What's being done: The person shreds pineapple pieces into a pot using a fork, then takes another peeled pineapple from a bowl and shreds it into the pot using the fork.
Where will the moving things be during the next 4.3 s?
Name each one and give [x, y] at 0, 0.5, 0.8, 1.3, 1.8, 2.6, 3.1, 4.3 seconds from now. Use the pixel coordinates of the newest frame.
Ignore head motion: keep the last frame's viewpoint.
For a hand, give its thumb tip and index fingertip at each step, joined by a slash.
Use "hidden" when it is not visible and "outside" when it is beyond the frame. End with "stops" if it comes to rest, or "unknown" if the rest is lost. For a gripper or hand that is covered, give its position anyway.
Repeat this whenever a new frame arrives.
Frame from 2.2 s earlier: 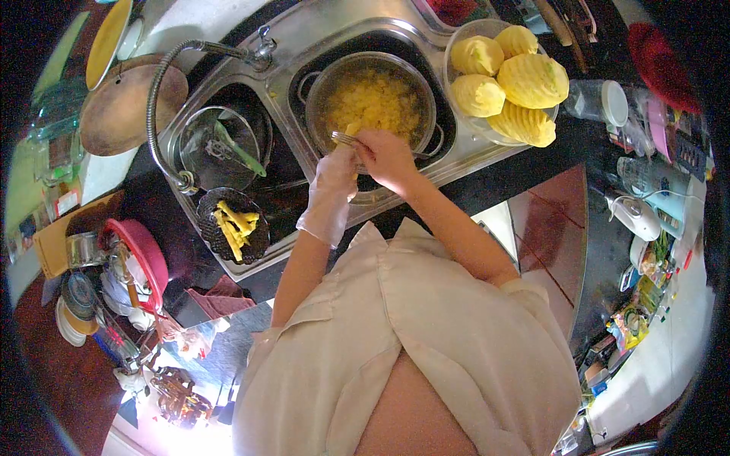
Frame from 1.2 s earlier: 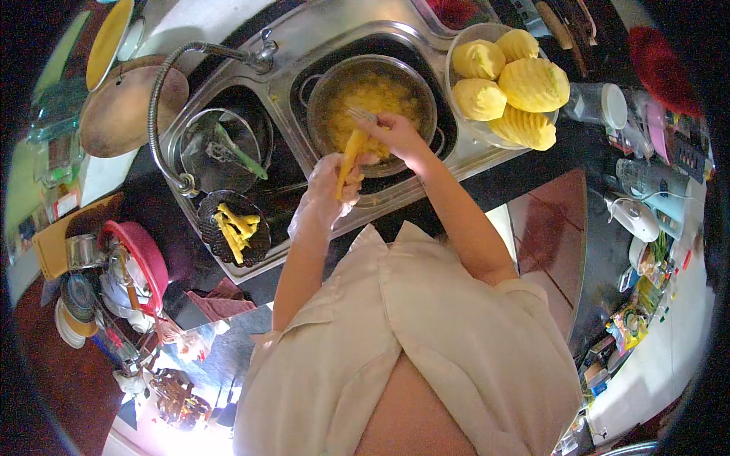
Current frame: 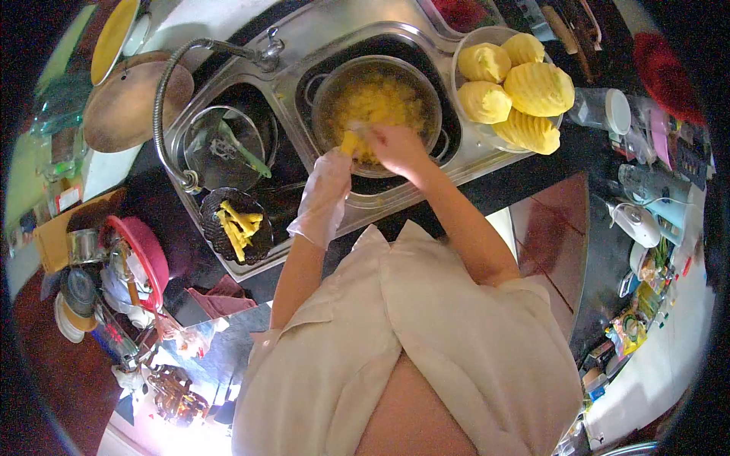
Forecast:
metal fork: [363, 129] [369, 126] [355, 140] [382, 121] [372, 132] [376, 112] [361, 139] [432, 159]
thin yellow pineapple core: [348, 146] [354, 148] [354, 155] [360, 149] [356, 132] [355, 142] [355, 139] hidden
left hand: [348, 168]/[351, 165] [354, 148]/[353, 162] [347, 144]/[350, 152] [358, 145]/[365, 149] [355, 154]/[360, 158] [352, 163]/[355, 181] [355, 146]/[355, 158] [244, 198]/[230, 188]
right hand: [371, 132]/[377, 135] [375, 132]/[379, 136] [363, 145]/[366, 144] [367, 126]/[366, 131] [374, 135]/[375, 133] [374, 114]/[369, 124] [367, 139]/[371, 136] [423, 145]/[421, 133]

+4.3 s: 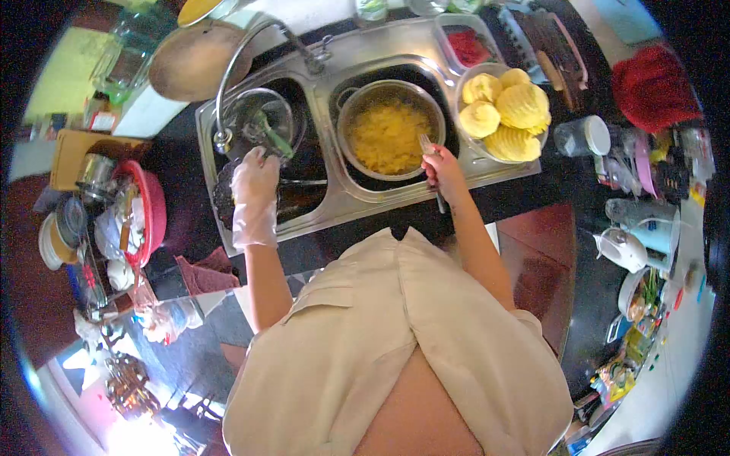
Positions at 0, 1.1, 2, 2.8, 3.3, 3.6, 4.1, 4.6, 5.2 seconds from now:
metal fork: [432, 169] [437, 182] [414, 140] [394, 129] [406, 125] [410, 121] [398, 131] [386, 141] [394, 129]
large peeled pineapple: [522, 106] [514, 81] [365, 123] [373, 132] [378, 131] [382, 130] [369, 135] [369, 130] [374, 125]
left hand: [269, 157]/[259, 149] [522, 88]/[520, 71] [347, 111]/[368, 113] [372, 120]/[374, 122] [383, 124]/[377, 115] [387, 127]/[382, 115] [379, 130]/[373, 116] [375, 129]/[371, 112] [375, 118]/[374, 106]
right hand: [426, 154]/[426, 147] [427, 157]/[423, 151] [416, 139]/[415, 139] [403, 130]/[400, 128] [412, 130]/[408, 124] [412, 132]/[407, 128] [411, 133]/[404, 126] [396, 148]/[391, 138] [402, 135]/[398, 126]

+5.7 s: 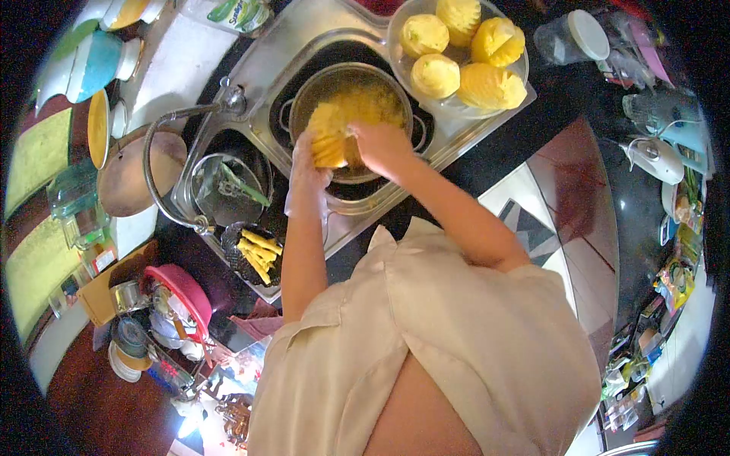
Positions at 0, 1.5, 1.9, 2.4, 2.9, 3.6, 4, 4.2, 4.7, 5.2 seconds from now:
metal fork: [348, 132] [347, 132] [362, 113] [345, 131] [358, 119] [355, 109] [363, 131] [368, 121] [372, 138] [340, 104]
large peeled pineapple: [327, 136] [331, 135] [329, 134] [331, 134] [331, 138] [330, 134] [314, 138] [306, 143] [308, 136] [318, 152]
left hand: [313, 130]/[322, 122] [324, 129]/[326, 125] [326, 127]/[322, 115] [325, 127]/[319, 116] [312, 132]/[326, 127] [312, 128]/[325, 123] [286, 141]/[315, 126] [282, 141]/[309, 119] [286, 141]/[313, 118] [278, 162]/[314, 140]
right hand: [358, 138]/[354, 129] [363, 137]/[356, 130] [368, 131]/[361, 117] [361, 132]/[355, 123] [370, 130]/[362, 116] [366, 119]/[363, 111] [365, 139]/[361, 133] [367, 126]/[368, 133] [372, 142]/[370, 137] [327, 132]/[333, 127]

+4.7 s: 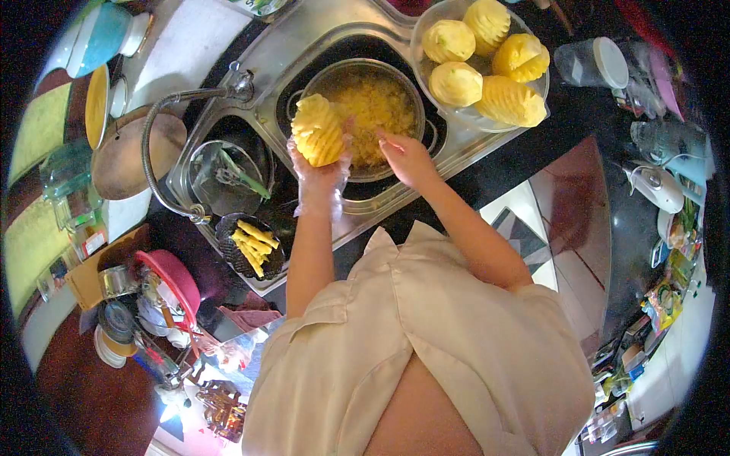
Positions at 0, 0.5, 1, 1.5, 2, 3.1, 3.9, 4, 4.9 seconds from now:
metal fork: [382, 138] [356, 101] [355, 108] [369, 123] [360, 125] [364, 87] stops
large peeled pineapple: [317, 130] [327, 148] [331, 146] [343, 152] [324, 149] [333, 156] [339, 162] [341, 162] [336, 158]
left hand: [294, 134]/[324, 112] [284, 155]/[323, 135] [302, 151]/[323, 135] [326, 142]/[337, 135] [307, 145]/[323, 133] [313, 143]/[328, 138] [315, 147]/[331, 143] [319, 147]/[336, 143] [312, 143]/[330, 137]
right hand: [382, 143]/[380, 137] [340, 129]/[346, 124] [346, 133]/[356, 126] [363, 127]/[373, 126] [363, 118]/[378, 133] [325, 119]/[344, 116] [332, 128]/[348, 123] [335, 117]/[353, 114] [333, 121]/[347, 118]

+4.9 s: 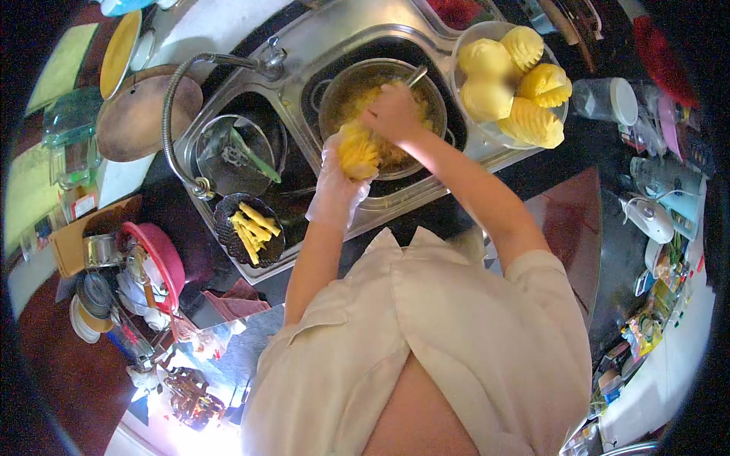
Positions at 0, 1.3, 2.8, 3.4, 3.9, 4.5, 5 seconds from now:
metal fork: [399, 91] [406, 95] [404, 90] [396, 102] [412, 82] [373, 127] [395, 118]
large peeled pineapple: [358, 150] [355, 149] [359, 153] [365, 158] [361, 156] [350, 133] [366, 129]
left hand: [337, 132]/[355, 130] [332, 138]/[351, 131] [340, 140]/[359, 135] [345, 141]/[363, 140] [341, 140]/[364, 138] [334, 120]/[348, 114] [352, 114]/[360, 111]
right hand: [362, 115]/[374, 114] [366, 115]/[382, 121] [367, 108]/[380, 111] [356, 124]/[370, 126] [370, 93]/[389, 99] [377, 139]/[377, 134] [400, 125]/[398, 125]

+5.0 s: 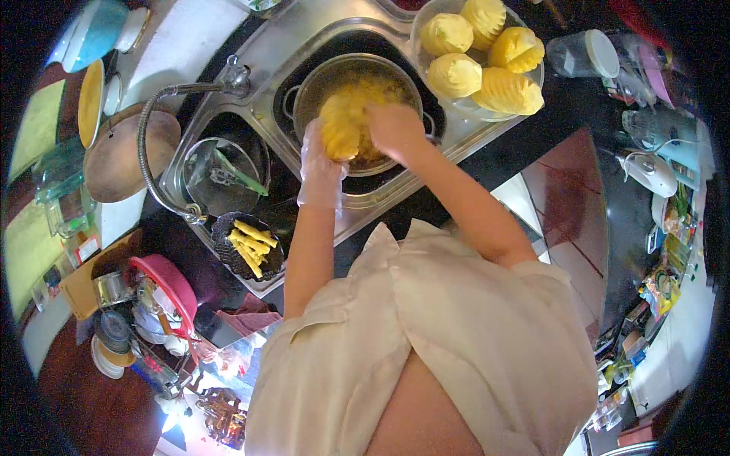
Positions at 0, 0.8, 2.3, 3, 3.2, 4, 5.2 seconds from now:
metal fork: [367, 112] [364, 120] [384, 158] [354, 145] [350, 146] [357, 131] [357, 106]
large peeled pineapple: [341, 128] [344, 122] [334, 129] [331, 138] [330, 145] [333, 145] [323, 155]
left hand: [324, 116]/[332, 111] [326, 113]/[329, 111] [317, 125]/[341, 114] [312, 134]/[327, 123] [313, 141]/[326, 131] [314, 143]/[330, 132] [332, 163]/[317, 138]
right hand: [373, 118]/[372, 119] [366, 128]/[365, 123] [367, 139]/[364, 141] [358, 148]/[364, 143] [353, 148]/[357, 140] [343, 139]/[351, 133] [325, 113]/[345, 113]

